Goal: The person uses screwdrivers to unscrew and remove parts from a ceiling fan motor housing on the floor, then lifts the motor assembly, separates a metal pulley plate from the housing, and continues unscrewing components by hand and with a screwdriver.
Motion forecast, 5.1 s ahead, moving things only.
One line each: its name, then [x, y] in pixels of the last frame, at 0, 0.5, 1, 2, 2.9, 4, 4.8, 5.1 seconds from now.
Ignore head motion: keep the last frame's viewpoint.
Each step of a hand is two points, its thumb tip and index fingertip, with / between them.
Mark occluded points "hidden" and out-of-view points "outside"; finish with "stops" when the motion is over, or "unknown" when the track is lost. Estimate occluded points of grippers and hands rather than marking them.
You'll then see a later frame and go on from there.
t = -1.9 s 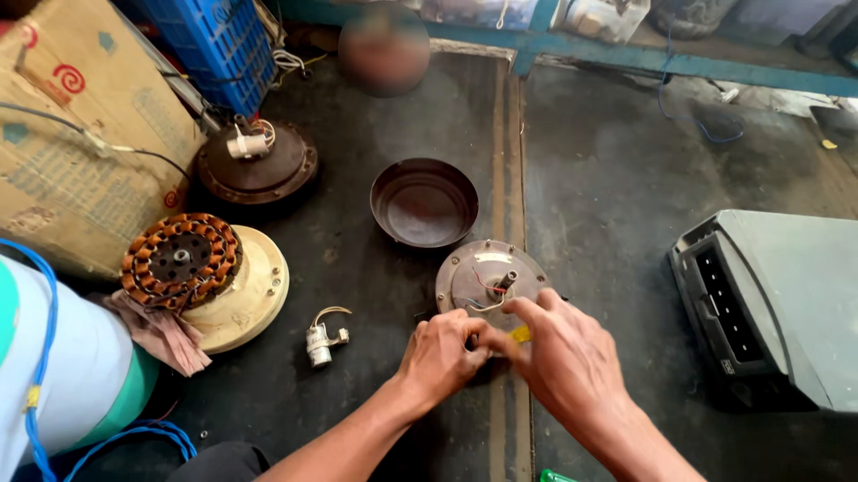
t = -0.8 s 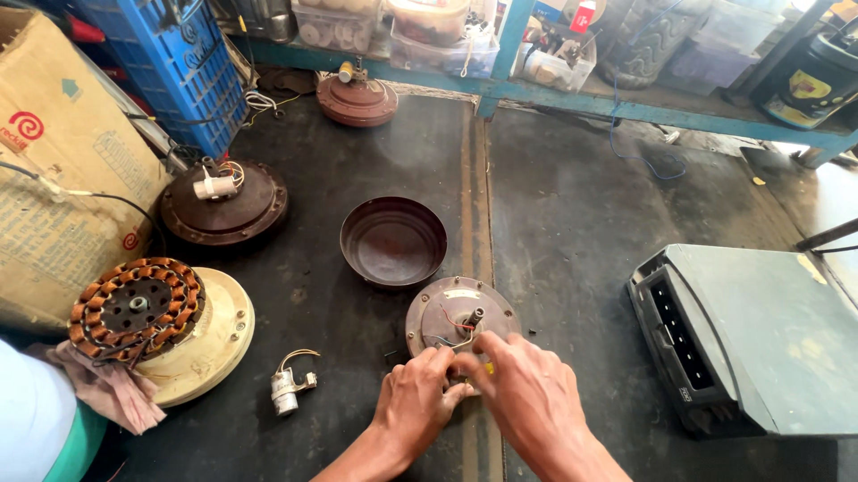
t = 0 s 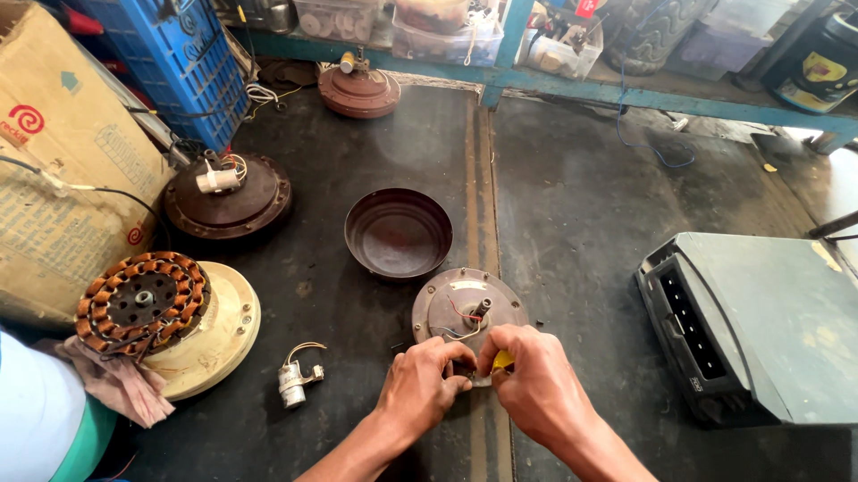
small yellow screwdriver: [501, 360] [496, 361] [497, 362] [501, 361] [504, 362] [536, 338] [559, 437] [552, 429]
left hand: [468, 385]/[469, 362] [473, 381]/[458, 370] [473, 384]/[459, 377] [475, 384]/[460, 377] [472, 383]/[455, 357] [472, 383]/[462, 374] [427, 358]/[423, 363] [448, 360]/[468, 379]
right hand: [496, 372]/[485, 356] [486, 367]/[486, 349] [491, 368]/[488, 355] [495, 363]/[500, 351] [490, 365]/[498, 347] [515, 341]/[528, 315] [457, 374]/[478, 372] [462, 378]/[473, 376]

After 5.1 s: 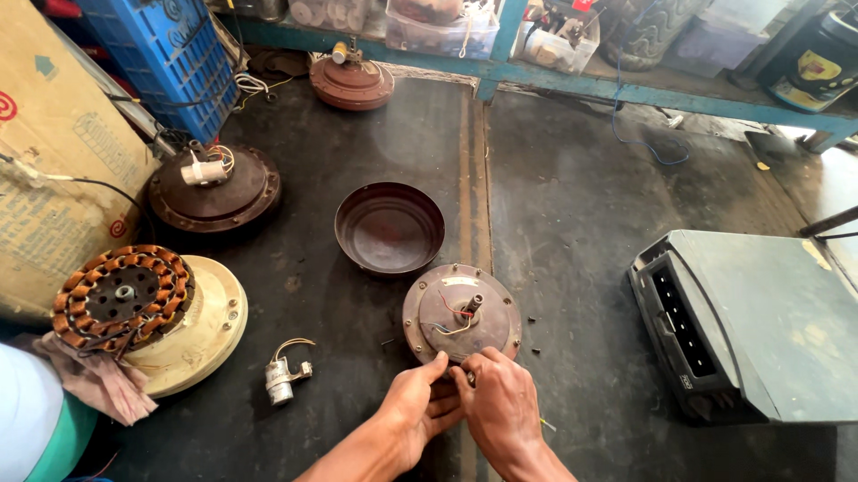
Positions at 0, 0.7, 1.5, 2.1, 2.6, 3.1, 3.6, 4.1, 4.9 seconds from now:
small yellow screwdriver: [544, 422] [561, 327] [542, 329] [533, 343] [535, 340] [578, 321] [554, 391] [551, 371] [545, 338]
left hand: [441, 354]/[460, 372] [435, 351]/[441, 380] [414, 327]/[410, 366] [415, 328]/[412, 361] [415, 328]/[411, 361] [415, 324]/[404, 350] [402, 313]/[407, 346] [401, 311]/[405, 344] [438, 340]/[445, 352]
right hand: [455, 373]/[466, 370] [538, 321]/[542, 310] [524, 321]/[521, 313] [516, 336]/[513, 330] [517, 336]/[515, 328] [582, 314]/[578, 312] [512, 330]/[509, 348] [510, 339]/[524, 326] [513, 335]/[512, 327]

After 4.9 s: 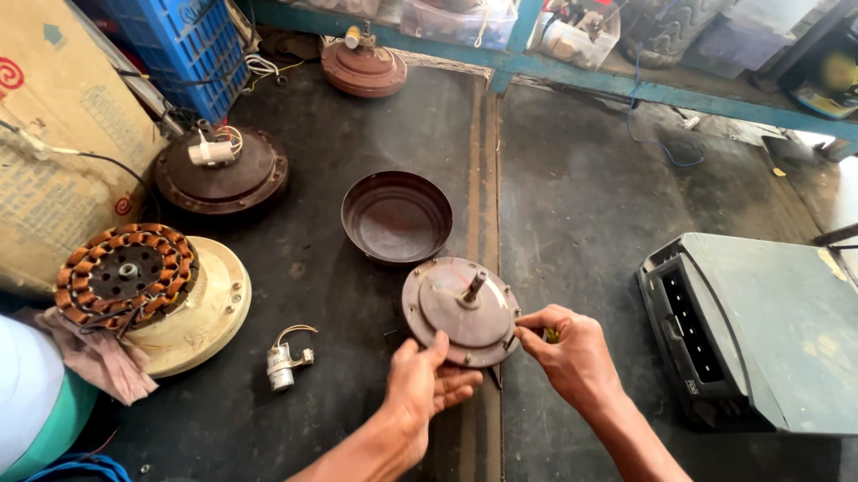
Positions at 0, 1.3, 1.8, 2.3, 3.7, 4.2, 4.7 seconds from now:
round mauve fan motor housing with shaft and wires: [460, 311] [450, 292] [451, 295] [452, 295] [451, 299] [456, 316] [455, 317]
small yellow screwdriver: [550, 335] [532, 300] [527, 314] [525, 315] [528, 315] [572, 342] [556, 347]
left hand: [442, 333]/[447, 345] [414, 290]/[433, 310] [415, 291]/[431, 311] [416, 290]/[433, 312] [418, 299]/[431, 320] [421, 339]/[430, 354] [423, 339]/[431, 357]
right hand: [517, 331]/[517, 323] [501, 295]/[500, 285] [497, 311]/[496, 305] [499, 317]/[498, 309] [492, 323]/[495, 311] [544, 331]/[528, 300] [545, 345]/[566, 340]

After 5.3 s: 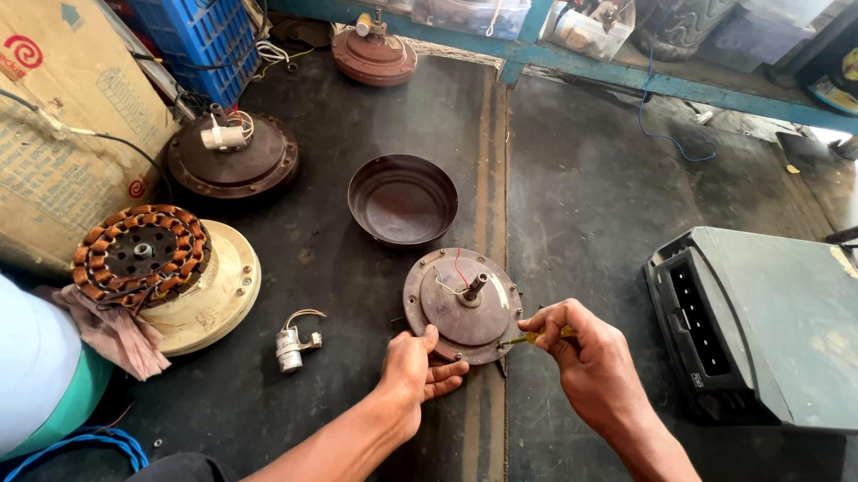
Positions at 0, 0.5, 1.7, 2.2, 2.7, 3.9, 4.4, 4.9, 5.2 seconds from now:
small yellow screwdriver: [542, 335] [533, 341] [536, 333] [533, 335] [533, 338] [517, 348] stops
left hand: [430, 326]/[438, 343] [430, 329]/[438, 346] [431, 331]/[439, 346] [431, 332]/[439, 347] [425, 323]/[415, 342] [415, 288]/[409, 315] [415, 288]/[408, 318] [415, 294]/[409, 320] [423, 314]/[413, 309]
right hand: [545, 333]/[549, 340] [519, 335]/[528, 309] [524, 323]/[540, 311] [525, 323]/[538, 308] [521, 335]/[532, 317] [533, 352]/[560, 350] [527, 351]/[551, 343] [543, 352]/[543, 342] [544, 359]/[535, 344]

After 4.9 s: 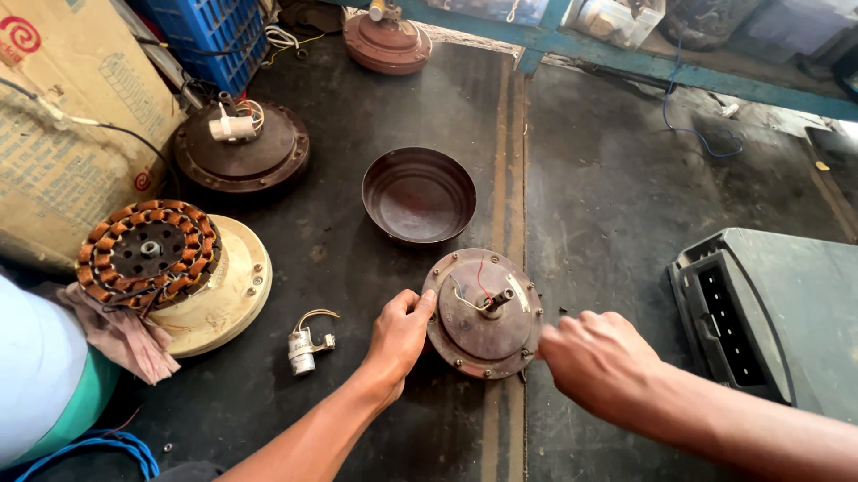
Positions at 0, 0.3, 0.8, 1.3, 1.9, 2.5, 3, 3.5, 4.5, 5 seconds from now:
left hand: [430, 294]/[424, 321] [438, 315]/[427, 309] stops
right hand: [567, 358]/[566, 348] [568, 367]/[558, 350] [552, 360]/[542, 339] [574, 350]/[553, 341] [562, 355]/[567, 353] [571, 365]/[557, 355] [568, 358]/[544, 335] [565, 358]/[553, 336] [560, 356]/[568, 352] [563, 358]/[561, 352]

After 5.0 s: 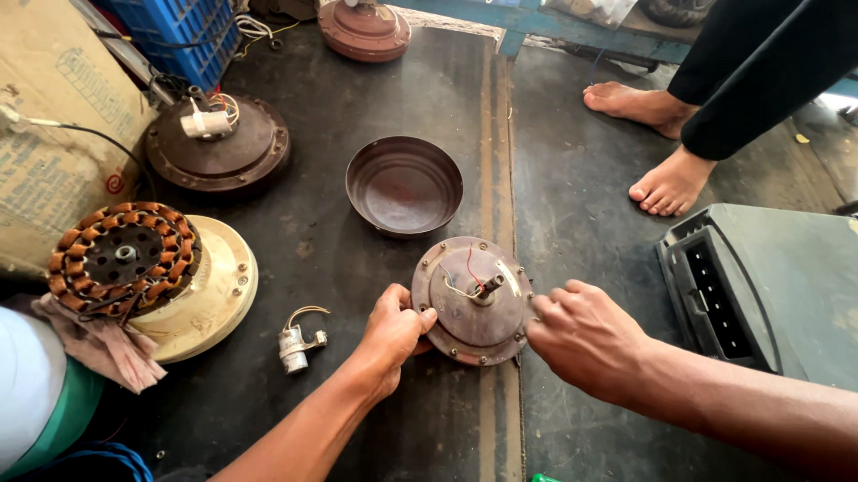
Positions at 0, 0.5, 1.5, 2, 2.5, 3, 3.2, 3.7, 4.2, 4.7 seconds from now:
small yellow screwdriver: hidden hidden [526, 338] [529, 337] [538, 340] [525, 344] [529, 340] [581, 346] [565, 350] [528, 366]
left hand: [431, 307]/[421, 308] [431, 307]/[422, 310] [430, 309]/[421, 310] [432, 308]/[423, 310] [432, 309]/[423, 309] [453, 379]/[443, 402] [421, 347]/[420, 350] [429, 358]/[428, 354] [447, 375]/[440, 379] [440, 370]/[433, 375]
right hand: [555, 342]/[554, 335] [561, 343]/[564, 336] [533, 338]/[548, 325] [561, 351]/[562, 329] [550, 347]/[558, 347] [515, 358]/[523, 348] [521, 356]/[528, 350] [551, 352]/[547, 342] [526, 350]/[526, 342] [510, 364]/[509, 353]

